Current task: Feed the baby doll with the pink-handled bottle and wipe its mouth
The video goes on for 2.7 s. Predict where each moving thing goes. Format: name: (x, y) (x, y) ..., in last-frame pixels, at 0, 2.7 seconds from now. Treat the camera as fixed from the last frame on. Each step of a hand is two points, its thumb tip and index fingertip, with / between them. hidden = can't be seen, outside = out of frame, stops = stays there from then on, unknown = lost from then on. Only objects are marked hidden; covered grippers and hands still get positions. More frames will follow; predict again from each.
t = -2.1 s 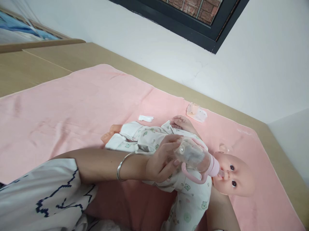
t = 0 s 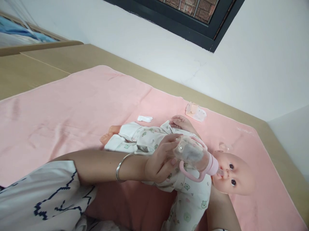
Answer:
baby doll in white printed onesie: (180, 163) (172, 159)
right hand: (201, 167)/(193, 169) (175, 121)/(174, 120)

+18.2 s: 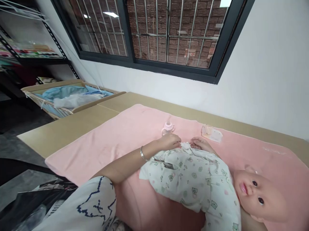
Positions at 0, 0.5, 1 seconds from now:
left hand: (181, 146)/(179, 145) (173, 144)/(168, 144) (167, 145)/(164, 145)

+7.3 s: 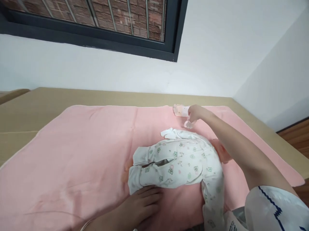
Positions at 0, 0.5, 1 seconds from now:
left hand: (154, 214)/(162, 213) (155, 178)/(169, 179) (198, 141)/(199, 143)
right hand: (193, 121)/(190, 119) (204, 119)/(203, 112) (217, 135)/(219, 130)

